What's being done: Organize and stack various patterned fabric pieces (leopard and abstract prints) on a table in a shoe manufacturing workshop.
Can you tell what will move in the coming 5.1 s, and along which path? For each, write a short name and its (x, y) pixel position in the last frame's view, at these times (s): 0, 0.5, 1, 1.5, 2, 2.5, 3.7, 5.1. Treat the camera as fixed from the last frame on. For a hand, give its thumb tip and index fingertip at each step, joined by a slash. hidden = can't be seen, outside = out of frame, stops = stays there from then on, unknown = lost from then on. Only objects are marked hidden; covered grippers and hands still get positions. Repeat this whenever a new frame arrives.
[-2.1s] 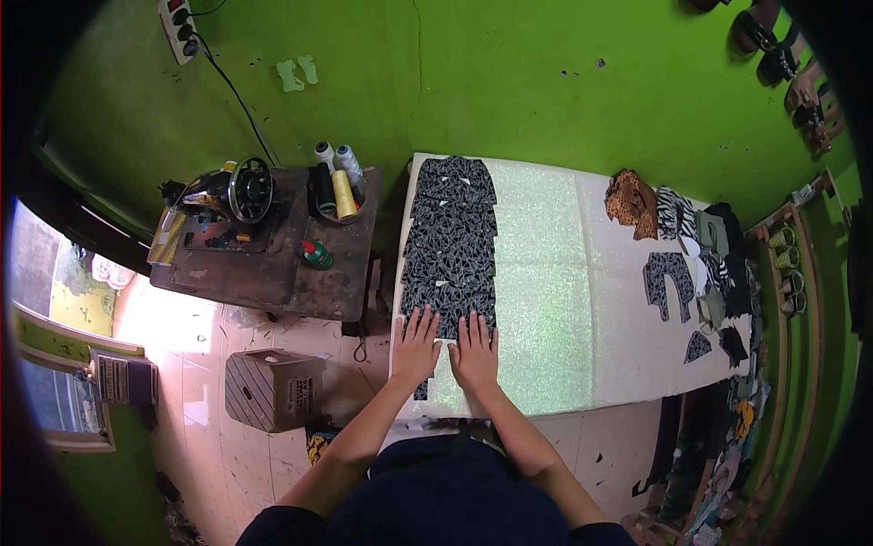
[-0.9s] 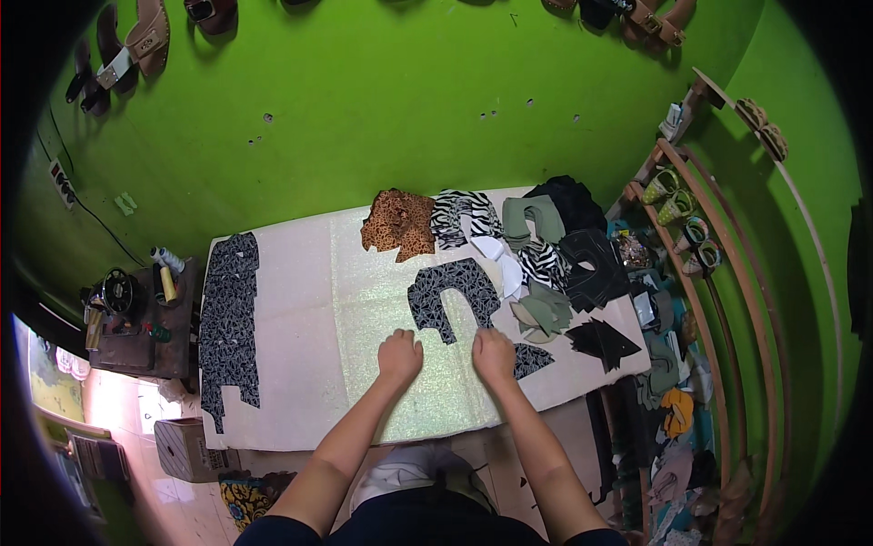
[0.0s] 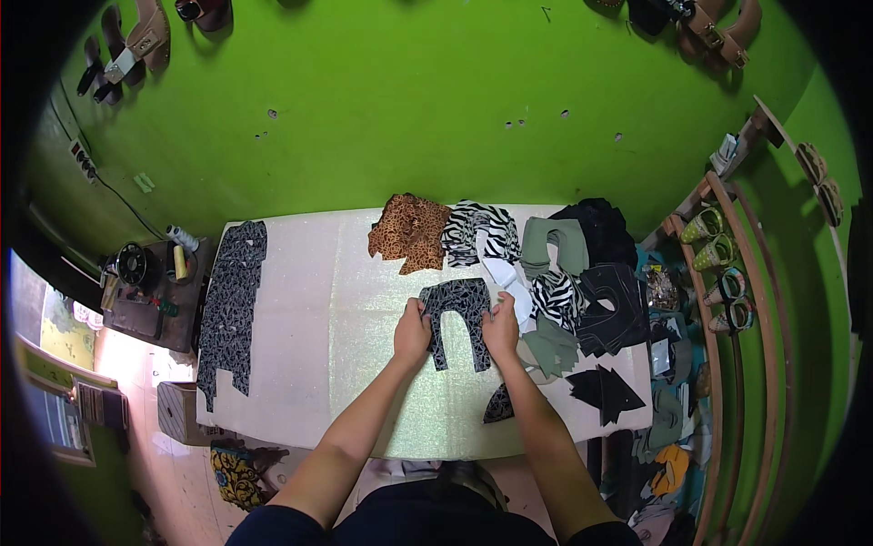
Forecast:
black patterned U-shaped fabric piece: (456, 295) (462, 306) (430, 367) (427, 383) (424, 385) (424, 385) (425, 389) (401, 400)
black patterned triangular fabric piece: (499, 404) (499, 404) (499, 404) (499, 404) (504, 398) (509, 420) (430, 400) (406, 409)
left hand: (428, 316)/(418, 306) (423, 317)/(420, 310) (396, 376)/(391, 368) (395, 402)/(384, 390) (481, 415)/(476, 397) (484, 422)/(483, 415) (402, 401)/(402, 392) (381, 418)/(370, 408)
right hand: (486, 310)/(496, 301) (492, 318)/(507, 294) (465, 374)/(468, 358) (486, 388)/(487, 373) (507, 404)/(518, 374) (519, 417)/(522, 407) (452, 404)/(461, 389) (435, 406)/(441, 395)

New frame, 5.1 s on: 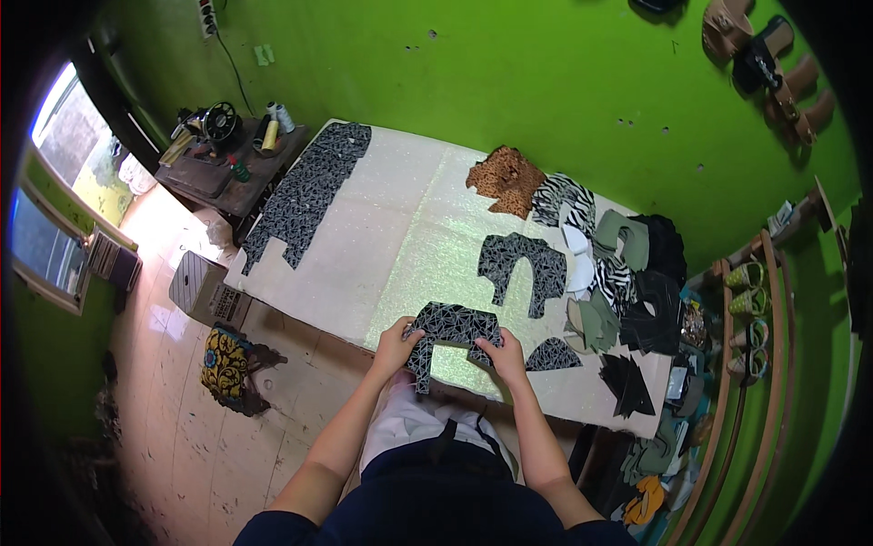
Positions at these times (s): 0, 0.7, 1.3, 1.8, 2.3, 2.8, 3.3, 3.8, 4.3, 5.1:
black patterned U-shaped fabric piece: (453, 319) (311, 252) (284, 243) (283, 245) (280, 243) stops
black patterned triangular fabric piece: (456, 328) (313, 258) (283, 249) (283, 251) (280, 249) stops
black patterned U-shaped fabric piece: (524, 251) (524, 251) (524, 251) (524, 251) (524, 251) (524, 251) (524, 251) (524, 251) (532, 251) (484, 310)
left hand: (424, 333)/(415, 320) (291, 259)/(289, 251) (272, 253)/(271, 245) (272, 256)/(272, 245) (269, 260)/(269, 238) (276, 282)/(280, 253) (356, 292)/(365, 264) (480, 289)/(480, 263) (509, 272)/(508, 246) (443, 308)/(448, 295)
right hand: (478, 341)/(485, 334) (338, 281)/(343, 269) (306, 268)/(311, 258) (308, 275)/(313, 263) (305, 274)/(314, 264) (289, 278)/(304, 260) (380, 288)/(396, 275) (525, 292)/(540, 282) (547, 287)/(564, 274) (517, 329)/(520, 320)

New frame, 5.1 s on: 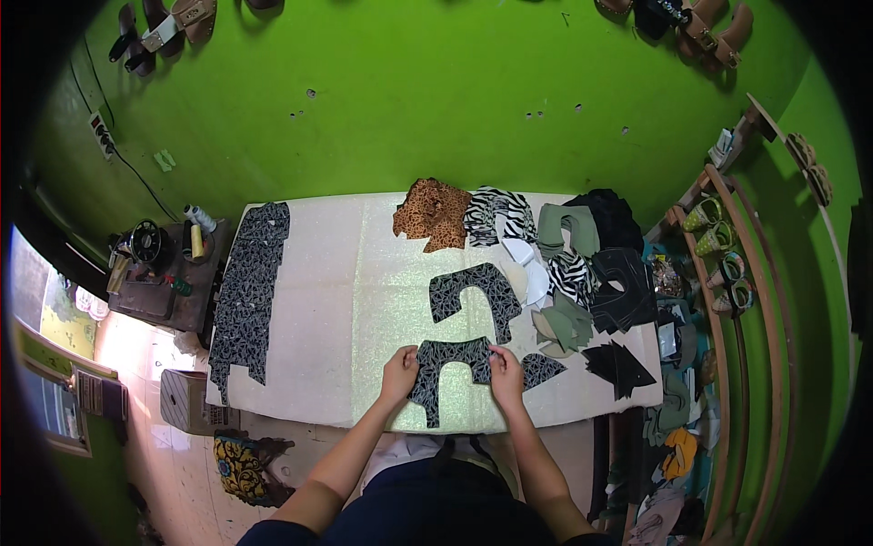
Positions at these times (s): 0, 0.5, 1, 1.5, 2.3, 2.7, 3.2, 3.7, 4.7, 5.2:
black patterned U-shaped fabric piece: (452, 354) (452, 361) (446, 362) (446, 362) (446, 362) (448, 362) (448, 364) (451, 364) (331, 398) (252, 381)
black patterned triangular fabric piece: (540, 369) (540, 369) (526, 371) (534, 375) (457, 369) (450, 369) (452, 368) (455, 368) (336, 402) (257, 383)
left hand: (414, 362)/(414, 347) (433, 403)/(430, 379) (506, 395)/(500, 383) (517, 393)/(507, 375) (426, 377)/(420, 373) (423, 379)/(418, 374) (425, 377)/(419, 370) (428, 377)/(418, 366) (315, 408)/(307, 402) (243, 387)/(236, 382)
right hand: (491, 358)/(491, 348) (468, 394)/(474, 374) (534, 374)/(548, 351) (543, 384)/(554, 360) (481, 372)/(481, 360) (479, 375)/(481, 364) (482, 378)/(487, 364) (483, 379)/(496, 365) (373, 398)/(381, 387) (287, 380)/(295, 370)

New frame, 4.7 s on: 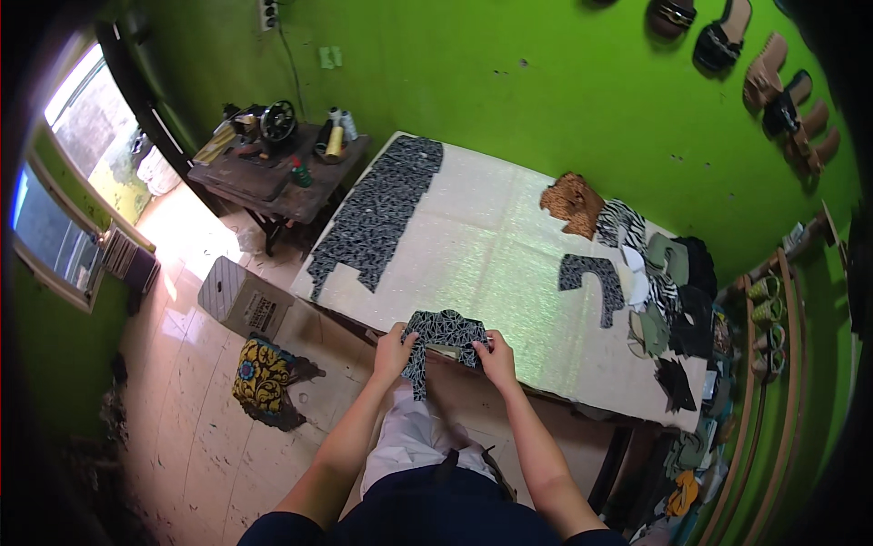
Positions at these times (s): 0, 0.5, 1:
black patterned U-shaped fabric piece: (445, 326) (356, 287) (348, 266)
black patterned triangular fabric piece: (447, 332) (364, 295) (356, 278)
left hand: (417, 334)/(407, 327) (336, 292)/(328, 286) (332, 274)/(328, 265)
right hand: (475, 342)/(485, 335) (388, 300)/(400, 294) (377, 290)/(391, 284)

